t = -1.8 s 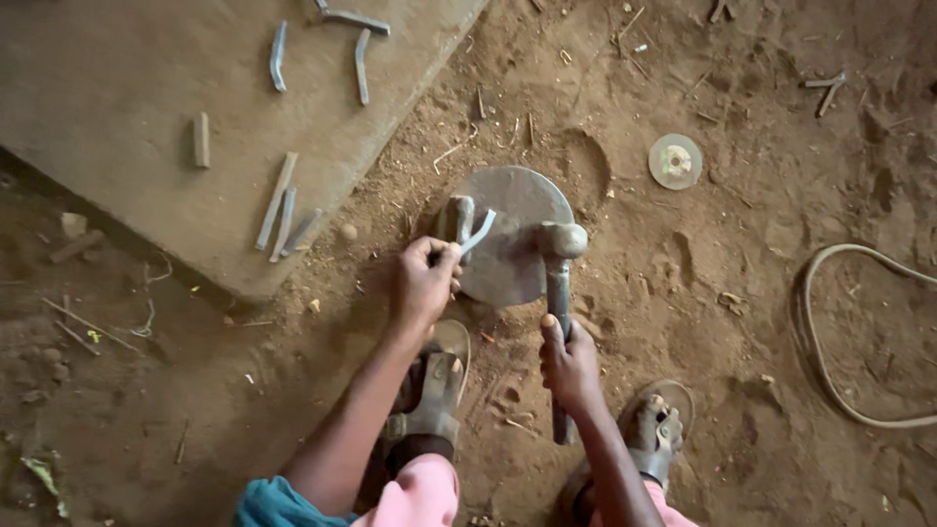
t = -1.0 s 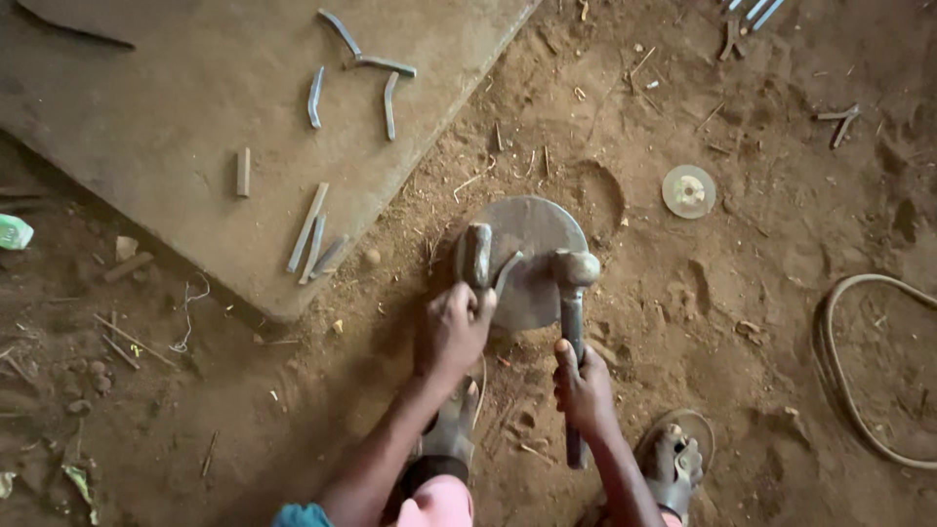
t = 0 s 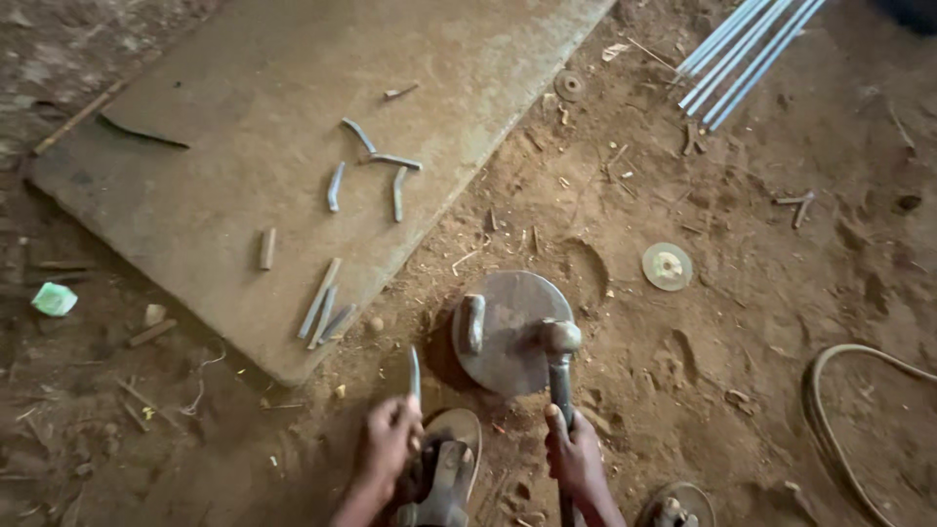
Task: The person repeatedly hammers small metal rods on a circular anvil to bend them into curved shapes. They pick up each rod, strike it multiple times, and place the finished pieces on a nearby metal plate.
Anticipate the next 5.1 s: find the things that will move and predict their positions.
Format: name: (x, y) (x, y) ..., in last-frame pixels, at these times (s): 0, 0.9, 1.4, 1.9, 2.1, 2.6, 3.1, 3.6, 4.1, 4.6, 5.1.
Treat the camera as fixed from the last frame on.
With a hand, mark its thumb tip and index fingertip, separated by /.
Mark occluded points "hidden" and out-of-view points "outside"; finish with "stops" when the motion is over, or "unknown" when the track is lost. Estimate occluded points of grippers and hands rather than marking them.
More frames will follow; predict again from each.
short square metal rod: (414, 378) (379, 182) stops
short square metal rod: (338, 324) (338, 324) (338, 324) (341, 327) (378, 328) (484, 326) (484, 325) (488, 328) stops
left hand: (415, 396)/(418, 412) (304, 319)/(293, 319) (334, 347)/(318, 336) (342, 325)/(334, 324) (374, 331)/(378, 337) (481, 321)/(480, 320) (465, 316)/(456, 311) (481, 318)/(469, 323) (481, 315)/(469, 323) (479, 318)/(468, 339) (477, 321)/(467, 334)
right hand: (552, 409)/(555, 432) (559, 407)/(564, 431) (559, 407)/(565, 431) (559, 409)/(562, 433) (557, 411)/(560, 433) (554, 412)/(557, 432) (553, 411)/(555, 432) (549, 409)/(546, 419) (556, 409)/(545, 422) (557, 409)/(549, 429) (542, 412)/(533, 427)

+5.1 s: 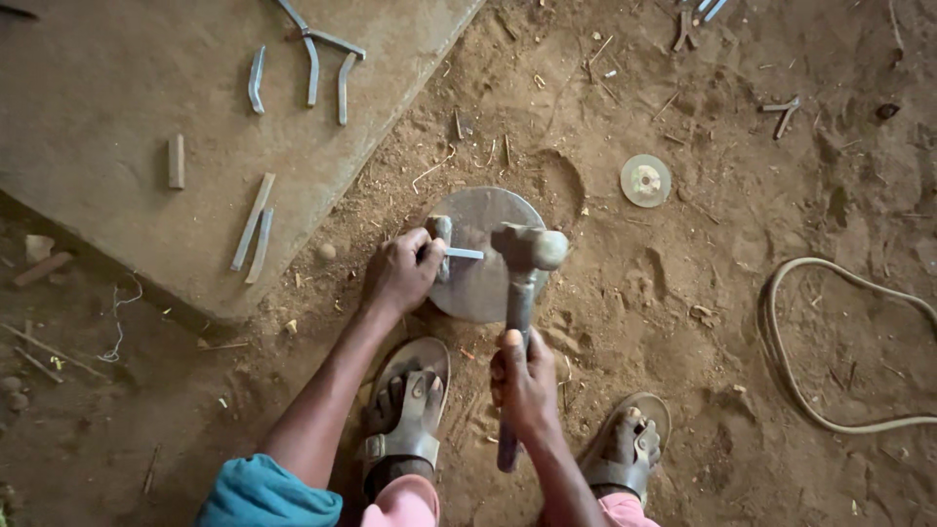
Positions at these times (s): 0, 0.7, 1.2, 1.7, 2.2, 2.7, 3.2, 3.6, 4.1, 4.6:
ball-peen hammer: (518, 315) (497, 316) (678, 351) (531, 318) (525, 324) (520, 308) (497, 316) (558, 309) (503, 318) (590, 316)
right hand: (510, 335)/(501, 349) (491, 337)/(487, 354) (580, 329)/(557, 344) (525, 334)/(520, 354) (521, 339)/(514, 360) (518, 331)/(514, 351) (517, 326)/(510, 342) (552, 328)/(542, 351) (501, 341)/(498, 358) (545, 341)/(534, 351)

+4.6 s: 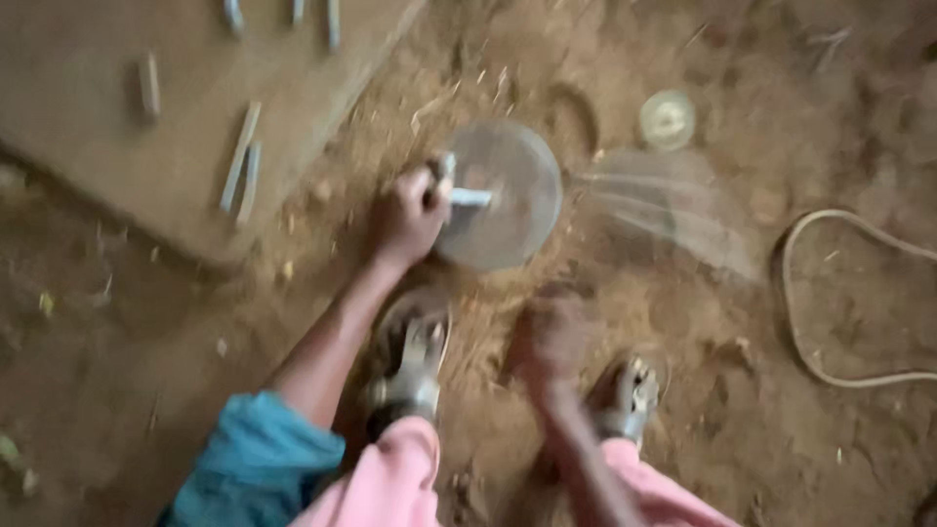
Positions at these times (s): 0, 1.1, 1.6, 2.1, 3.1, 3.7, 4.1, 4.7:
ball-peen hammer: (600, 263) (833, 314) (587, 248) (524, 270) (521, 253) (518, 267) (506, 261) (638, 257)
right hand: (552, 288)/(539, 299) (816, 310)/(739, 315) (575, 269)/(560, 291) (519, 286)/(516, 308) (516, 275)/(510, 297) (511, 278)/(505, 300) (505, 281)/(505, 307) (562, 274)/(544, 294)

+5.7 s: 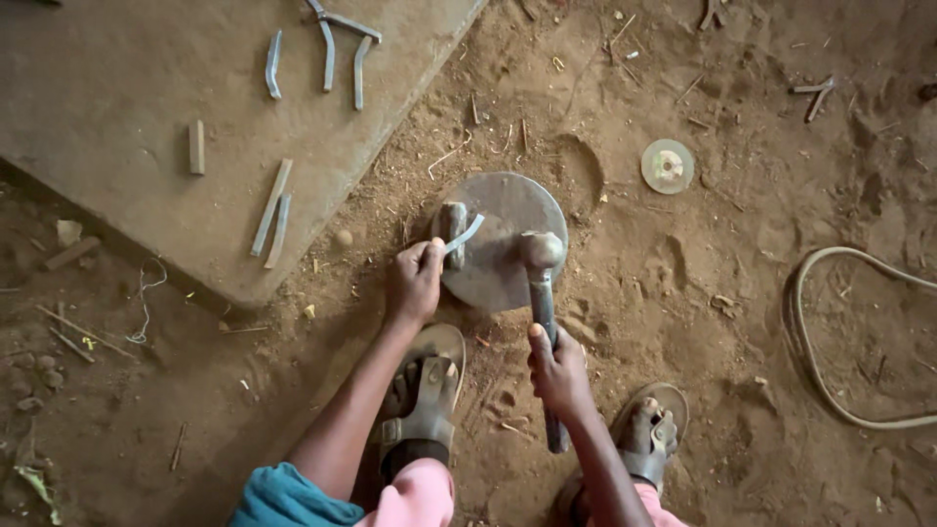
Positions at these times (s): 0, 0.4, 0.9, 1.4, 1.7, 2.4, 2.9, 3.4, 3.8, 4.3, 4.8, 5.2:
short square metal rod: (463, 237) (398, 272) (313, 34) stops
rusty-tipped square metal rod: (278, 231) (278, 231) (278, 231) (278, 231) (278, 219) (403, 243) (430, 260) (442, 227) (458, 236) (461, 232) (472, 234) (471, 237)
left hand: (438, 239)/(436, 269) (384, 254)/(374, 279) (259, 177)/(250, 194) (270, 224)/(253, 224) (293, 240)/(273, 240) (391, 266)/(390, 270) (440, 259)/(441, 245) (449, 241)/(447, 223) (456, 242)/(454, 239) (448, 228)/(445, 228) stops
right hand: (534, 327)/(537, 351) (534, 322)/(536, 344) (536, 323)/(538, 345) (536, 321)/(538, 343) (537, 320)/(538, 341) (536, 321)/(537, 344) (533, 324)/(533, 343) (533, 325)/(534, 346) (533, 325)/(534, 346) (531, 325)/(534, 346) (531, 326)/(531, 336) (529, 319)/(525, 325)

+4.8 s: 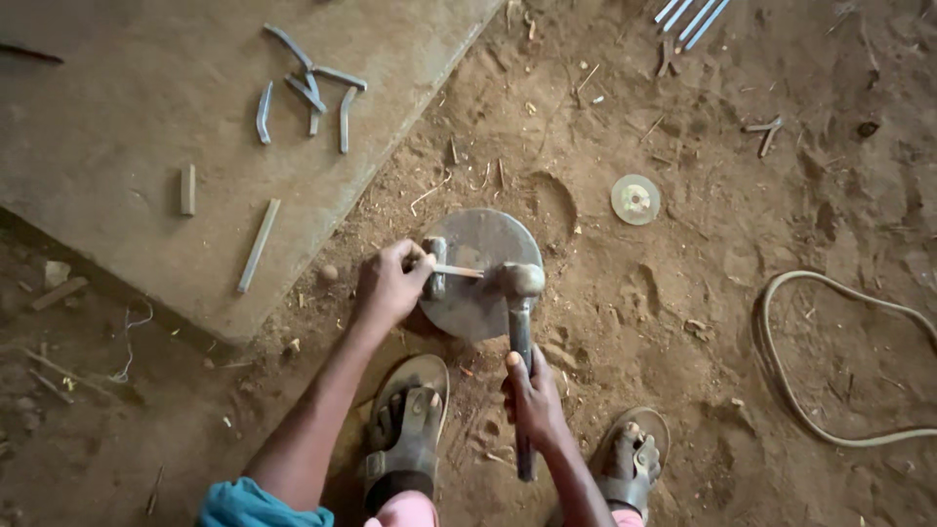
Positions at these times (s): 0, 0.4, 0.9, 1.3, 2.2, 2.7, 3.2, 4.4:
ball-peen hammer: (520, 338) (513, 333) (538, 333) (516, 325) (559, 318) (668, 299) (525, 318) (506, 308)
rusty-tipped square metal rod: (452, 269) (451, 273) (458, 272) (458, 272) (455, 268) (456, 270) (458, 269) (444, 248)
left hand: (431, 258)/(419, 264) (433, 261)/(422, 263) (435, 258)/(428, 267) (438, 259)/(430, 265) (432, 259)/(426, 268) (433, 258)/(425, 265) (432, 257)/(423, 264) (258, 368)/(243, 354)
right hand: (512, 357)/(512, 367) (509, 350)/(506, 356) (524, 355)/(519, 352) (505, 344)/(500, 351) (549, 343)/(540, 355) (640, 350)/(620, 353) (523, 348)/(518, 373) (491, 330)/(492, 334)

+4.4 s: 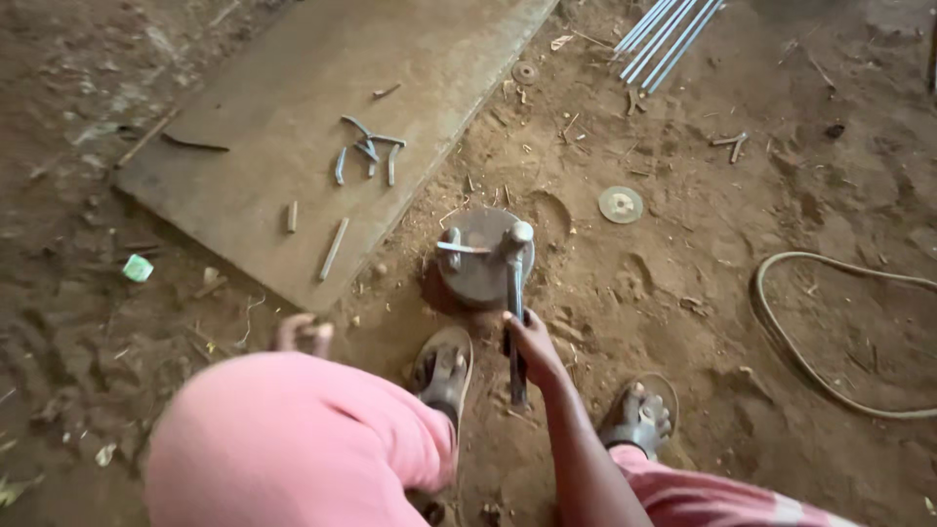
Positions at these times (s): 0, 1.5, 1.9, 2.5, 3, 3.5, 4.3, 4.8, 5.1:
ball-peen hammer: (515, 291) (561, 333) (544, 320) (540, 314) (544, 304) (540, 273) (544, 314) (541, 328) (533, 325)
rusty-tipped square metal rod: (463, 247) (476, 263) (477, 259) (480, 261) (483, 262) (483, 262) (485, 264) (484, 274) (485, 279)
left hand: (333, 320)/(324, 316) (451, 253)/(442, 244) (457, 245)/(445, 243) (462, 248)/(455, 256) (463, 250)/(457, 257) (462, 254)/(458, 255) (462, 247)/(459, 267) (467, 263)/(463, 262) (468, 269)/(457, 283)
right hand: (504, 308)/(507, 315) (553, 358)/(553, 360) (533, 336)/(538, 333) (531, 320)/(533, 331) (540, 310)/(537, 317) (527, 275)/(523, 295) (536, 320)/(542, 337) (527, 333)/(532, 342) (514, 319)/(525, 325)

